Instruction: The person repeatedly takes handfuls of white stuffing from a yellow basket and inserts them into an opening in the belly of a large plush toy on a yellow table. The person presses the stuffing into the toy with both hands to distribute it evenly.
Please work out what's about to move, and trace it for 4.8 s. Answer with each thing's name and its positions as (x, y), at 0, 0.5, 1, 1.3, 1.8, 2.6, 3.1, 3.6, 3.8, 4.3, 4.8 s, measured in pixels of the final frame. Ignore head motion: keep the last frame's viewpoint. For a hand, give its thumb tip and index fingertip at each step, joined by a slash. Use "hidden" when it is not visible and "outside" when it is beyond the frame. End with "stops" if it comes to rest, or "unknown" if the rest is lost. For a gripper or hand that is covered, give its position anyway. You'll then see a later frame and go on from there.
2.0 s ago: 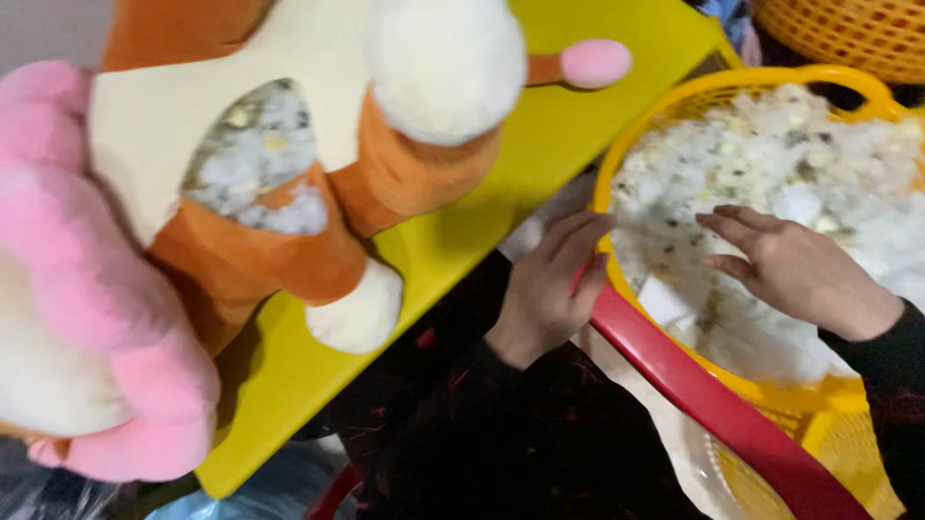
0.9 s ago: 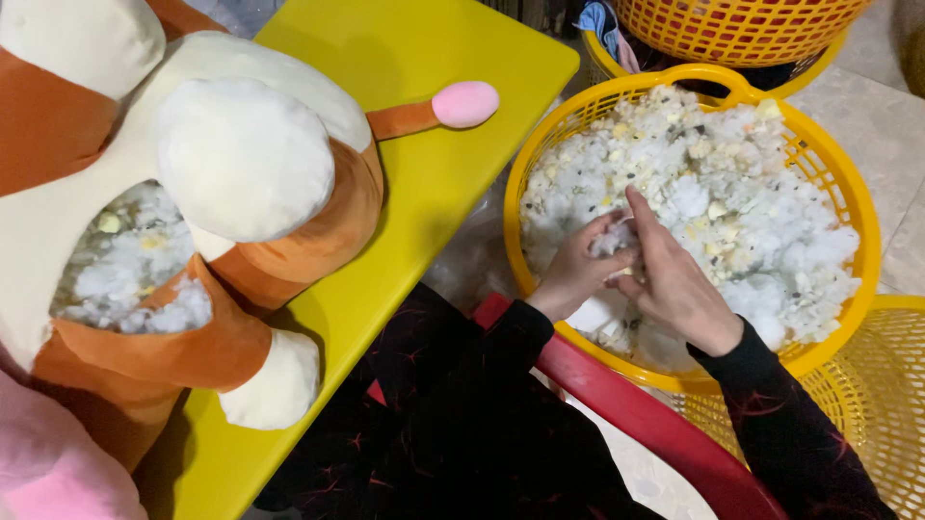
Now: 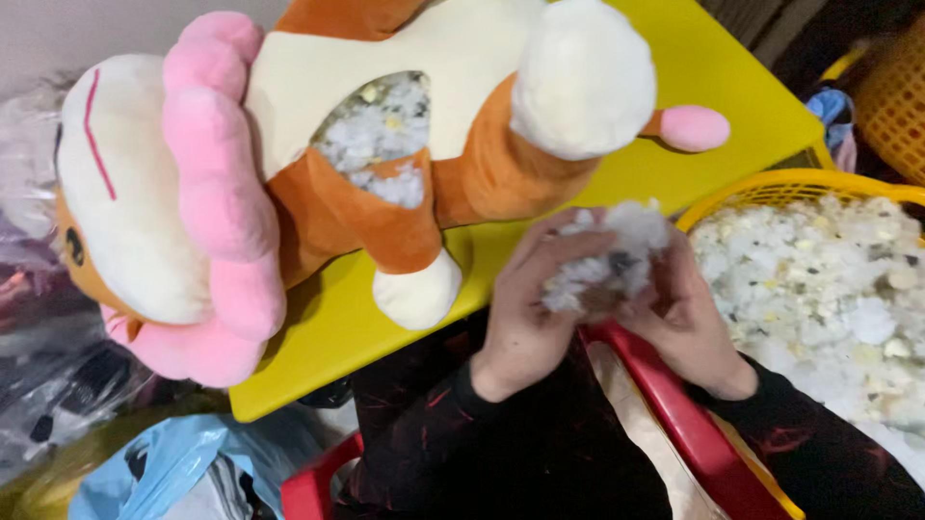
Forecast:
handful of white stuffing: (607, 260) (389, 127) (397, 126) (395, 123) hidden hidden hidden hidden hidden hidden hidden
handful of white stuffing: hidden hidden hidden hidden hidden hidden (922, 361) (711, 285) (488, 193) (382, 114) (405, 118)
left hand: (585, 299)/(603, 243) (367, 166)/(356, 101) (411, 165)/(384, 164) (400, 165)/(385, 170) (537, 237)/(546, 209) (768, 374)/(786, 358) (862, 391)/(863, 303) (680, 279)/(705, 261) (446, 212)/(457, 184) (406, 230)/(388, 135) (384, 209)/(387, 141)
right hand: (615, 305)/(641, 217) (427, 145)/(413, 77) (430, 143)/(434, 132) (427, 137)/(431, 127) (689, 246)/(687, 192) (772, 366)/(796, 350) (919, 361)/outside (717, 312)/(736, 256) (517, 220)/(535, 177) (451, 167)/(401, 107) (457, 165)/(442, 143)

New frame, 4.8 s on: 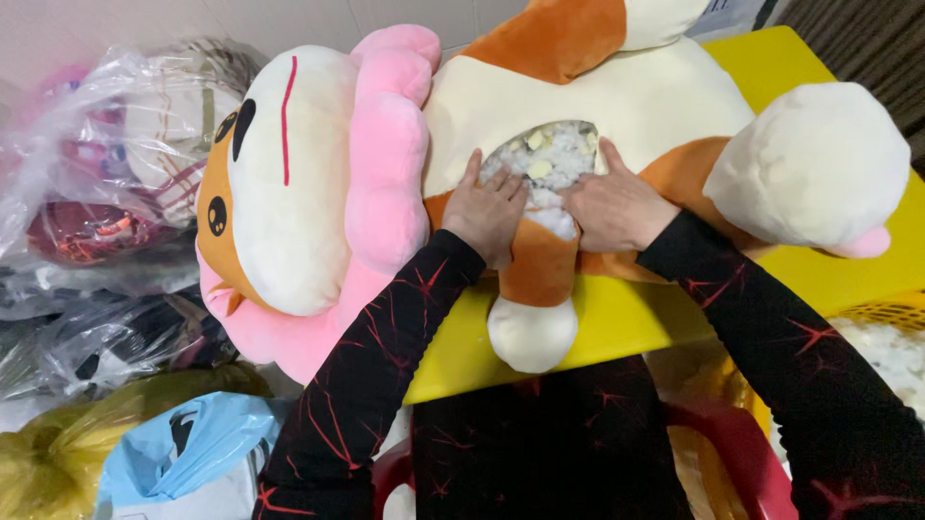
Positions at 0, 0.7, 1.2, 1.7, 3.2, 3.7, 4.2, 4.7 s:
handful of white stuffing: hidden hidden hidden outside (523, 164) (526, 165) hidden hidden
left hand: (500, 255)/(518, 188) (894, 470)/outside outside/(919, 475) outside (550, 244)/(513, 160) (543, 213)/(485, 176) (655, 279)/(674, 250) (864, 462)/(893, 447)
right hand: (587, 230)/(572, 202) outside outside outside (530, 206)/(526, 159) (538, 195)/(553, 172) (784, 377)/(766, 331) (804, 483)/(851, 422)

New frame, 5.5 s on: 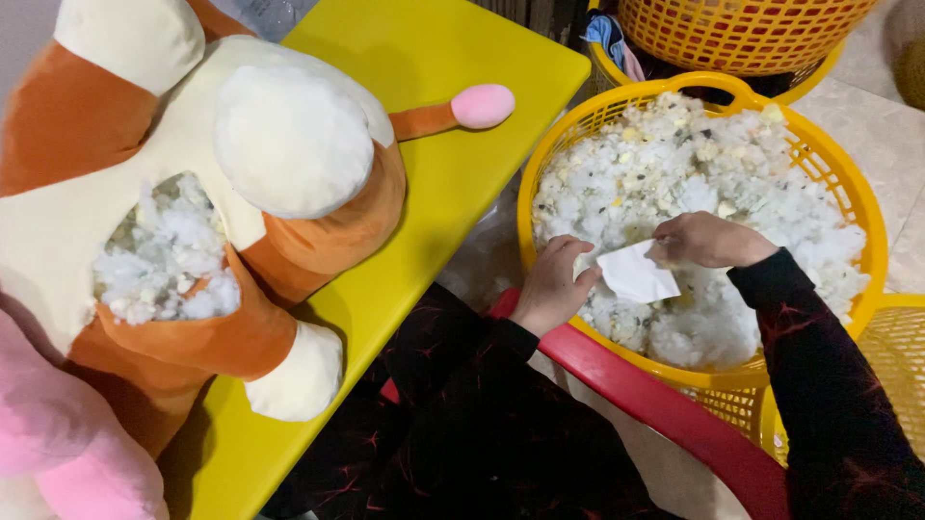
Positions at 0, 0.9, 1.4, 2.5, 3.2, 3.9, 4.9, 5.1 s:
handful of white stuffing: hidden (216, 304) (157, 241) hidden hidden hidden hidden hidden
handful of white stuffing: hidden hidden hidden hidden (619, 218) (295, 314) (143, 255) (177, 252)
left hand: (595, 270)/(588, 248) (81, 354)/(41, 327) (190, 269)/(144, 236) (585, 285)/(580, 245) (628, 226)/(610, 196) (287, 333)/(271, 300) (187, 291)/(150, 266) (183, 286)/(176, 289)
right hand: (655, 255)/(656, 240) (204, 314)/(197, 292) (188, 239)/(135, 222) (622, 239)/(614, 192) (621, 241)/(623, 183) (362, 332)/(286, 297) (186, 285)/(157, 254) (207, 259)/(257, 237)

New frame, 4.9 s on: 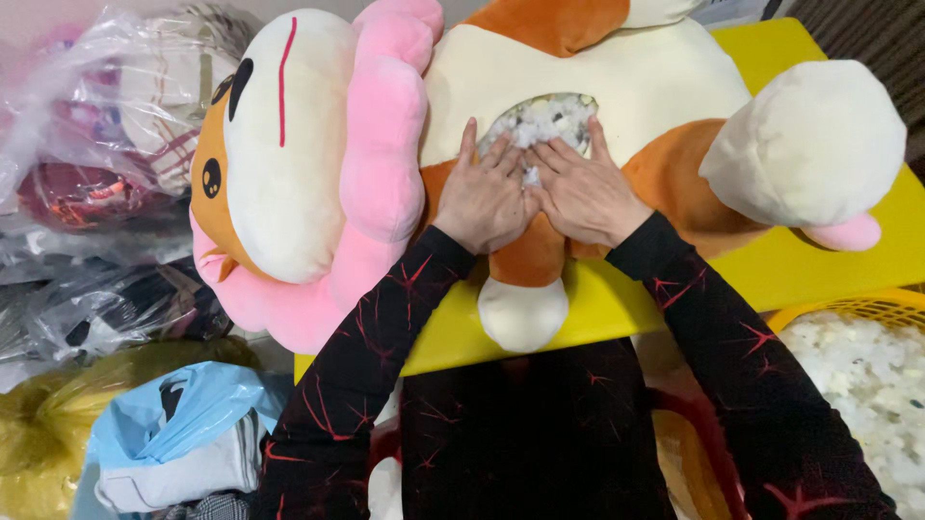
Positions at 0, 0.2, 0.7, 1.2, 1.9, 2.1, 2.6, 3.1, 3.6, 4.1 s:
handful of white stuffing: (530, 144) (537, 158) (550, 150) hidden hidden hidden hidden hidden hidden hidden
handful of white stuffing: hidden hidden hidden hidden hidden outside outside outside (631, 204) (551, 139)
left hand: (534, 195)/(518, 154) (527, 187)/(502, 180) (529, 184)/(531, 155) (659, 319)/(683, 298) (819, 483)/(848, 462) (817, 481)/(842, 462) (832, 477)/(851, 455) outside (609, 224)/(615, 174) (534, 170)/(522, 100)
right hand: (536, 190)/(533, 150) (553, 182)/(587, 194) (552, 176)/(568, 149) (769, 373)/(759, 342) outside outside outside outside (654, 225)/(652, 190) (586, 180)/(591, 118)

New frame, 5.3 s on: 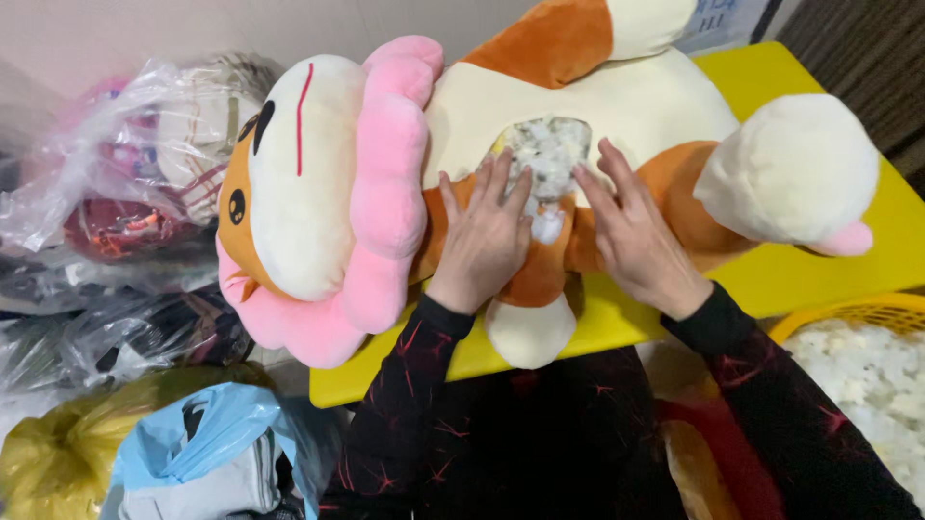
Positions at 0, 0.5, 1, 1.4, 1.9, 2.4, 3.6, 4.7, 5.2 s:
handful of white stuffing: hidden hidden hidden outside (905, 465) (556, 163) (552, 172) (543, 171) hidden
left hand: (522, 224)/(524, 171) (874, 481)/(919, 454) outside outside (881, 490)/(889, 401) (542, 201)/(558, 163) (521, 222)/(529, 199) (534, 195)/(535, 154) (716, 379)/(735, 355)
right hand: (602, 228)/(575, 172) outside outside outside (888, 480)/(897, 433) (586, 184)/(573, 163) (564, 250)/(570, 219) (559, 179)/(551, 152) (770, 418)/(761, 391)

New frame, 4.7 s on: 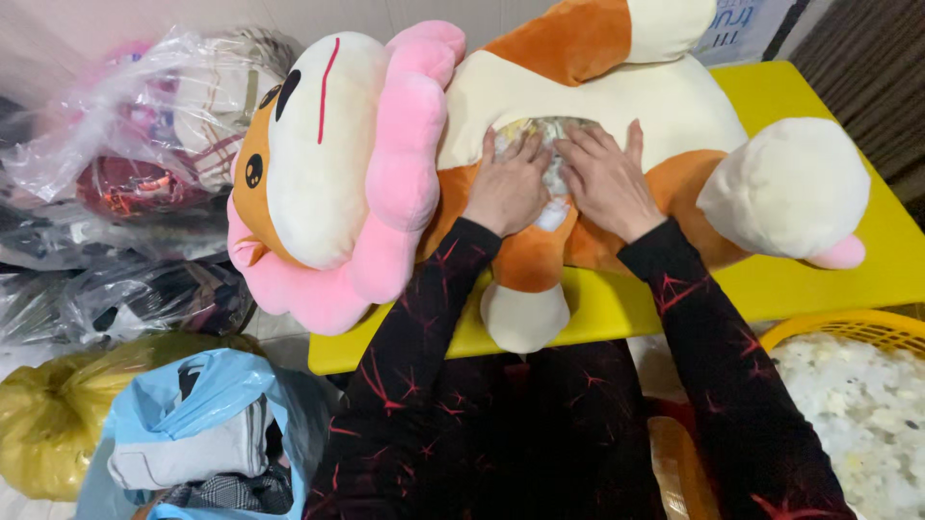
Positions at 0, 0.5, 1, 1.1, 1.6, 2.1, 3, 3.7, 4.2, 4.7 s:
handful of white stuffing: hidden hidden hidden (825, 471) (880, 485) outside (555, 154) (541, 165) (571, 165) (571, 165)
left hand: (540, 185)/(545, 144) (705, 375)/(727, 352) (863, 500)/(907, 481) (842, 480)/(882, 458) (879, 507)/(893, 453) (909, 493)/(916, 476) (546, 193)/(549, 143) (529, 205)/(531, 186) (823, 372)/(853, 337) (824, 471)/(859, 425)
right hand: (566, 171)/(561, 143) (755, 418)/(748, 392) (857, 500)/(863, 478) (811, 489)/(829, 461) (890, 494)/(894, 480) outside (568, 171)/(572, 124) (554, 203)/(554, 161) outside/(916, 387) (817, 386)/(884, 363)

